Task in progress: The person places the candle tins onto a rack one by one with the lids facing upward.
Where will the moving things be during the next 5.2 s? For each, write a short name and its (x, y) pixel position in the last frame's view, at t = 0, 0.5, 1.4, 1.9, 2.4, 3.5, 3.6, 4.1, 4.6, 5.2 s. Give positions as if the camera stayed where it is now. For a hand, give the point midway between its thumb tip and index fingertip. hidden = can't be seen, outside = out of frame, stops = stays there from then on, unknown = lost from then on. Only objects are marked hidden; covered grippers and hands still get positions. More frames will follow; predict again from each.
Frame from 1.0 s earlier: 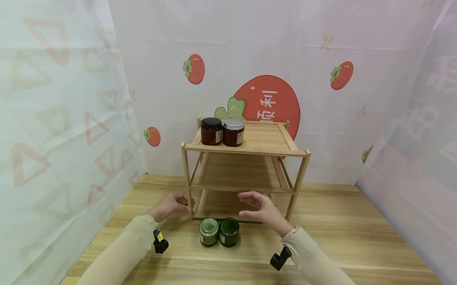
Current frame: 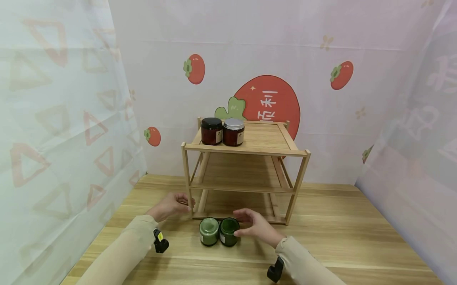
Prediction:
dark green candle jar with black lid: (229, 232) (229, 232) (229, 232) (229, 232) (229, 231) (241, 208) (243, 206) (246, 205) stops
right hand: (234, 225) (231, 228) (228, 233) (228, 234) (228, 234) (240, 208) (241, 205) (245, 201) stops

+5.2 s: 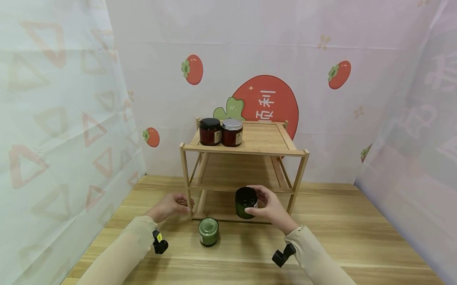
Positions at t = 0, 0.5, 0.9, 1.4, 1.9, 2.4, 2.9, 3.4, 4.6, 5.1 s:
dark green candle jar with black lid: (246, 203) (249, 197) (252, 189) (252, 170) (256, 138) (257, 123) (256, 124) (254, 130) (253, 134) (253, 134)
right hand: (246, 199) (249, 194) (252, 185) (253, 164) (258, 131) (259, 116) (258, 118) (257, 124) (255, 128) (255, 128)

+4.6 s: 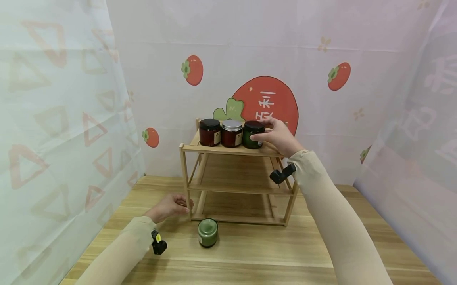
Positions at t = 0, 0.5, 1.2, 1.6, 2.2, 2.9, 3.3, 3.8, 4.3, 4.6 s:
right hand: (255, 129) (255, 129) (256, 122) (264, 116) (262, 131) (248, 161) (237, 181) (223, 200) (215, 211) (211, 217)

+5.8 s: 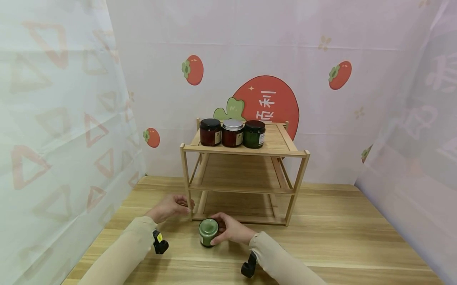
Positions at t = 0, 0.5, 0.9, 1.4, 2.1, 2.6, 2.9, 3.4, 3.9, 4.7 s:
light green candle jar with black lid: (209, 233) (209, 233) (210, 232) (209, 233) (217, 221) (229, 209) (227, 215) (232, 208) (242, 197) (266, 171)
right hand: (209, 232) (208, 234) (207, 236) (207, 236) (214, 223) (224, 208) (227, 210) (232, 205) (242, 193) (269, 166)

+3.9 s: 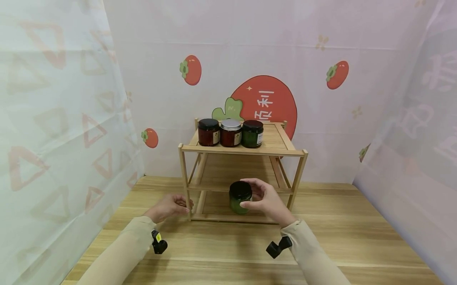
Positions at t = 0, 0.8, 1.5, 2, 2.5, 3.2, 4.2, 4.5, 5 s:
light green candle jar with black lid: (241, 197) (264, 170) (274, 134) (280, 119) (280, 121) (278, 129) (274, 134) stops
right hand: (240, 193) (267, 166) (277, 127) (283, 112) (282, 114) (279, 123) (277, 127) stops

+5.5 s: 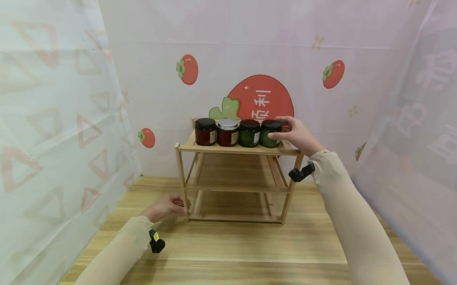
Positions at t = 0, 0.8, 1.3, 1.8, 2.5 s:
right hand: (273, 126) (279, 118) (288, 121) (293, 133) (308, 151)

